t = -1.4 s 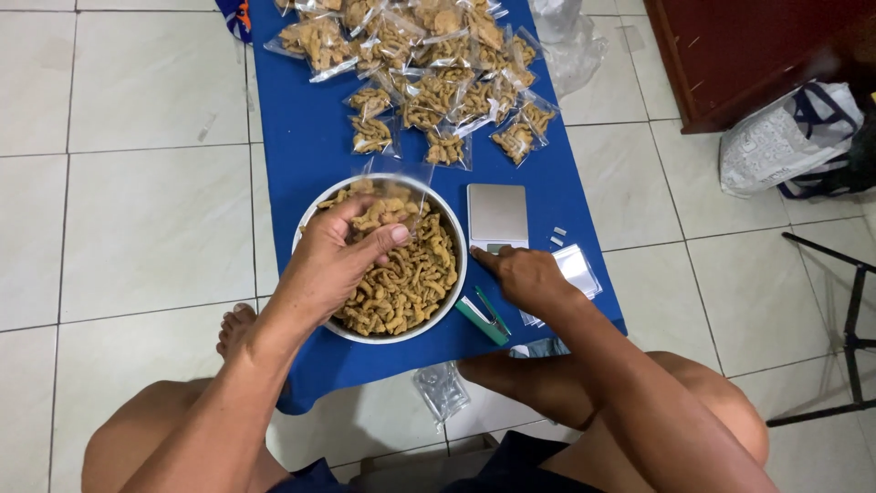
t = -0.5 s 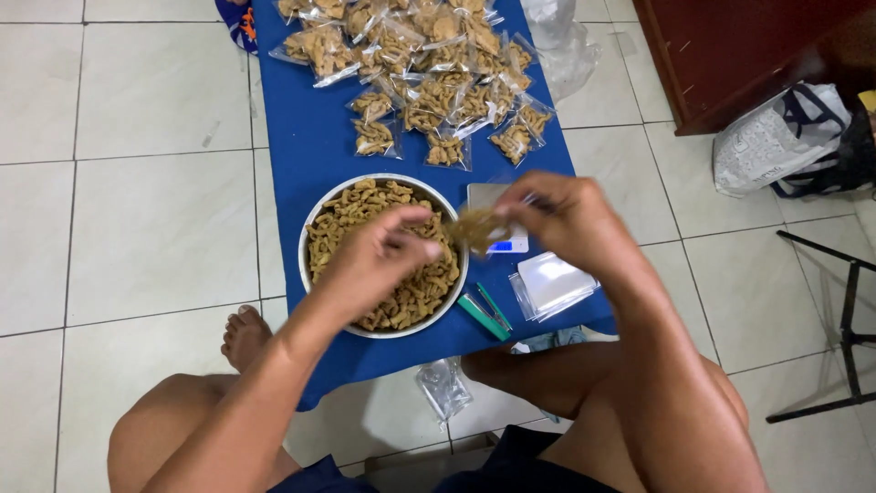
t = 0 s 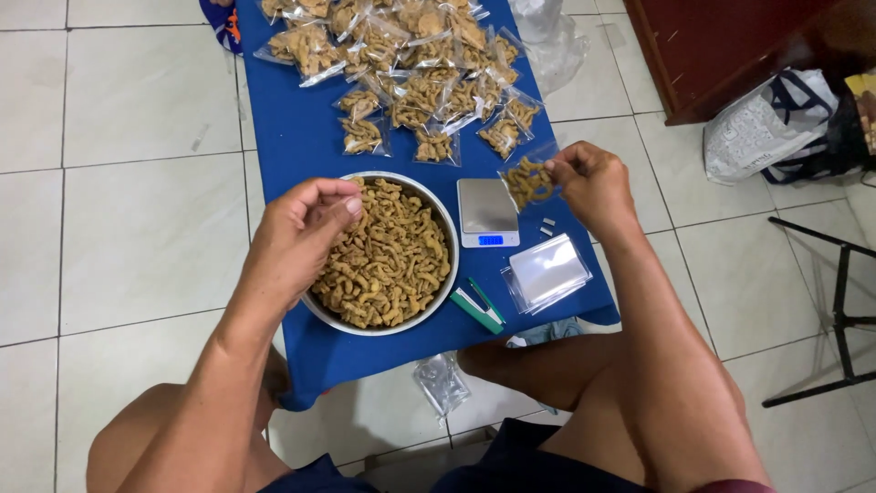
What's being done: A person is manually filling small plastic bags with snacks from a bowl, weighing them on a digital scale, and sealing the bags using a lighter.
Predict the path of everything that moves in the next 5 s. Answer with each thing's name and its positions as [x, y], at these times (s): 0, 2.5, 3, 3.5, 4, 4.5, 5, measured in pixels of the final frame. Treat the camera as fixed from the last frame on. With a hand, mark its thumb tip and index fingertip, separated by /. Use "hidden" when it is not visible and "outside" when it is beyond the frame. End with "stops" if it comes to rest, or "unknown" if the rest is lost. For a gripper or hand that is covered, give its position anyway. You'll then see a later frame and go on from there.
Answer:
small clear bag of snacks: [527, 181] [490, 210] stops
left hand: [360, 208]/[359, 192] [646, 325]/[702, 269] [368, 288]/[395, 282] [279, 200]/[289, 161] [283, 193]/[284, 151] [293, 199]/[290, 157] [300, 199]/[297, 158]
right hand: [554, 168]/[552, 171] [572, 186]/[575, 181] [546, 194]/[552, 186] [541, 208]/[547, 197] [536, 206]/[540, 195] stops

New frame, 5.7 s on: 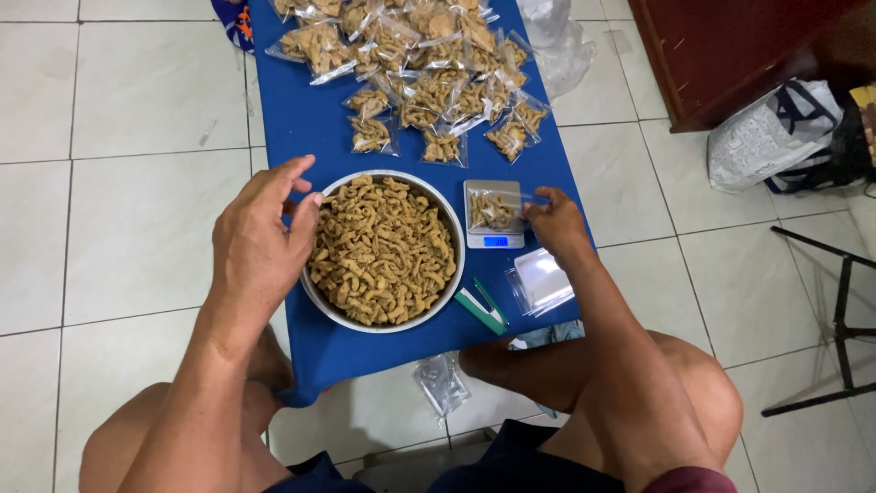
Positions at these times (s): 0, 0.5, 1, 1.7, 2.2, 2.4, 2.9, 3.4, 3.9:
small clear bag of snacks: [493, 211] [493, 208] [414, 259] [408, 242] [395, 238] [388, 245] [389, 269] [391, 295] [379, 288]
left hand: [312, 195]/[310, 156] [334, 212]/[337, 170] [441, 279]/[435, 234] [440, 255]/[436, 221] [376, 214]/[392, 217] [370, 213]/[385, 223] [404, 236]/[404, 216] [388, 241]/[398, 226] [383, 251]/[391, 237]
right hand: [529, 208]/[539, 194] [523, 199]/[528, 170] [466, 246]/[437, 186] [438, 233]/[442, 209] [444, 218]/[443, 229] [433, 227]/[434, 214] [421, 234]/[414, 230] [435, 246]/[422, 232] [443, 249]/[426, 246]

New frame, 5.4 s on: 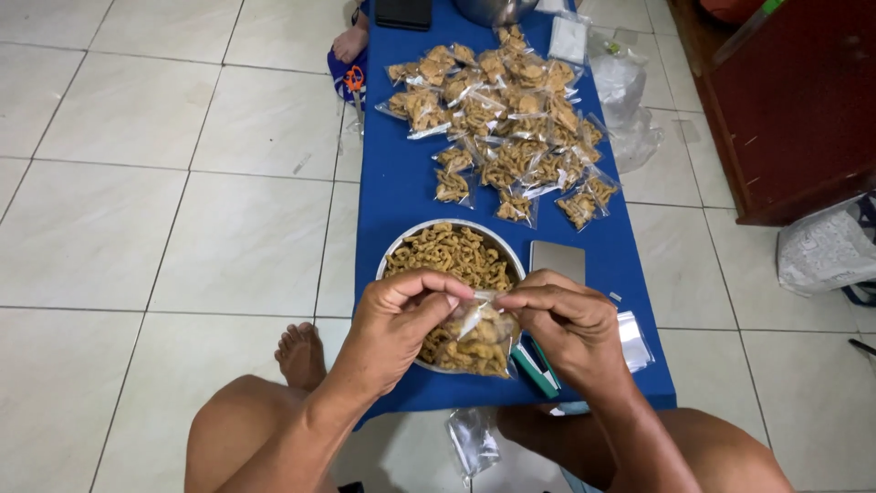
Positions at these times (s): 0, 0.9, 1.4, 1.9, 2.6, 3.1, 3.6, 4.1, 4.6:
small clear bag of snacks: [475, 336] [469, 321] [470, 317] [473, 314] [456, 315] [457, 316] [458, 337] stops
green stapler: [537, 368] [537, 368] [537, 368] [537, 368] [529, 353] [536, 323] [507, 337] [499, 346] [507, 337]
left hand: [459, 294]/[472, 287] [465, 290]/[460, 277] [474, 293]/[479, 289] [470, 285]/[477, 285] [452, 288]/[456, 287] [455, 298]/[461, 295] [462, 312]/[467, 315] [470, 317]/[470, 326] [462, 315]/[467, 319]
right hand: [512, 306]/[500, 303] [493, 307]/[484, 300] [496, 302]/[491, 305] [505, 307]/[504, 320] [524, 366]/[543, 354] [550, 316]/[516, 323] [497, 351]/[490, 324] [487, 357]/[487, 344] [493, 347]/[486, 334]

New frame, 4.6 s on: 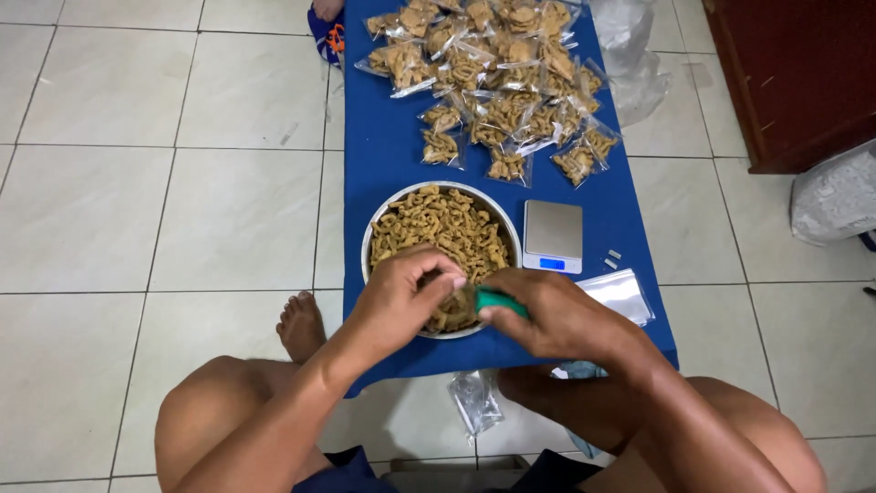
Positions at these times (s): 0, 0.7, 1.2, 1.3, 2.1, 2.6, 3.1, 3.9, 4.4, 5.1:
small clear bag of snacks: [454, 307] [461, 311] [456, 315] [454, 317] [456, 324] [466, 282] [474, 272] [482, 128] [464, 136] [464, 136]
green stapler: [502, 303] [512, 280] [498, 298] [495, 304] [488, 314] [539, 301] [526, 320] [542, 320] stops
left hand: [455, 282]/[460, 286] [458, 276]/[465, 278] [452, 292]/[459, 294] [455, 296]/[460, 299] [459, 301]/[462, 310] [454, 250]/[460, 249] [457, 244]/[460, 243] [413, 203]/[411, 193] [407, 218]/[390, 206] [389, 210]/[378, 212]
right hand: [489, 313]/[482, 299] [485, 303]/[485, 282] [491, 310]/[477, 283] [486, 320]/[476, 290] [473, 323]/[471, 309] [525, 309]/[541, 287] [527, 301]/[530, 296] [536, 136]/[551, 133] [636, 275]/[629, 273] [520, 255]/[529, 255]

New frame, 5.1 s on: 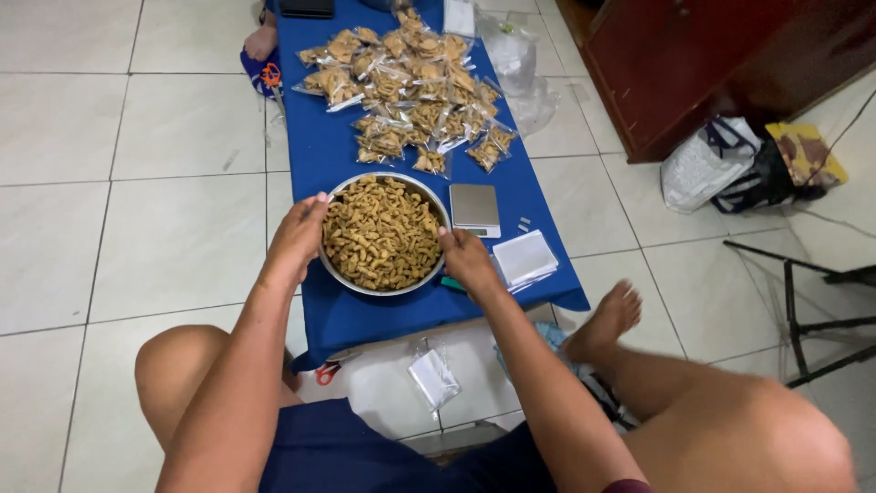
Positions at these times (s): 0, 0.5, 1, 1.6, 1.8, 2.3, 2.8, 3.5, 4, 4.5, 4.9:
empty clear plastic bag: hidden hidden hidden [516, 267] [518, 268] [517, 267] [519, 268] [521, 221] [438, 216] [410, 221] [412, 232]
left hand: [325, 193]/[316, 203] [334, 207]/[313, 211] [321, 177]/[302, 178] [339, 177]/[318, 166] [340, 176]/[319, 162] [355, 180]/[332, 161] [358, 181]/[336, 160] [430, 239]/[421, 222] [408, 248]/[419, 252] [394, 247]/[395, 256] [405, 270]/[400, 271]
right hand: [442, 231]/[452, 236] [501, 253]/[514, 245] [521, 273]/[541, 263] [525, 270]/[545, 265] [540, 265]/[547, 265] [550, 261]/[548, 252] [552, 258]/[553, 256] [548, 221]/[542, 221] [475, 220]/[468, 224] [445, 230]/[456, 207] [401, 270]/[430, 239]

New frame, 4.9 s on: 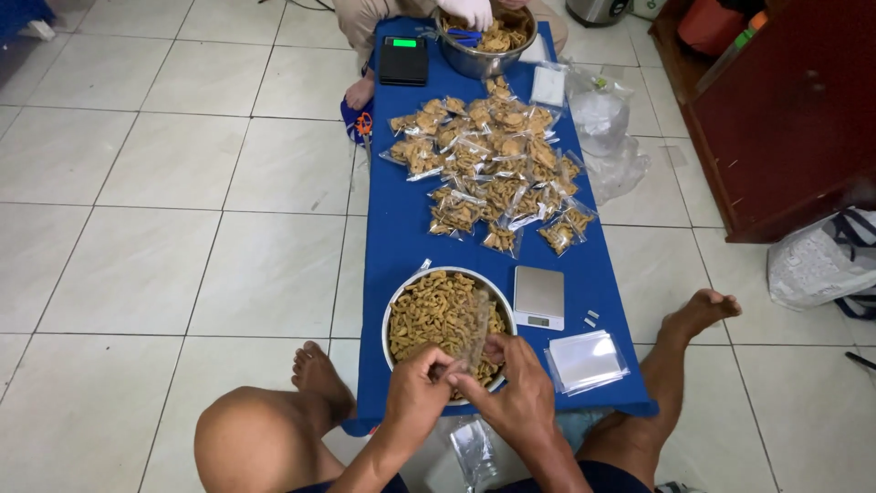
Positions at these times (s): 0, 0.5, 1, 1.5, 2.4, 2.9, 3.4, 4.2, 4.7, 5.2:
empty clear plastic bag: [471, 333] [471, 340] [460, 348] [454, 348] [445, 355] [453, 346] [459, 344] [461, 361] [447, 359] [444, 355]
left hand: [459, 376]/[454, 379] [469, 382]/[458, 386] [460, 379]/[452, 392] [456, 380]/[451, 396] [447, 382]/[442, 399] [445, 356]/[432, 368] [441, 347]/[428, 365] [461, 357]/[453, 360] [463, 388]/[468, 335] [455, 369]/[462, 345]
right hand: [454, 377]/[489, 344] [471, 373]/[486, 378] [471, 371]/[482, 372] [462, 371]/[474, 376] [467, 371]/[470, 382] [454, 371]/[459, 366] [454, 380]/[456, 386] [452, 380]/[455, 380] [452, 377]/[447, 375] [453, 343]/[452, 344]

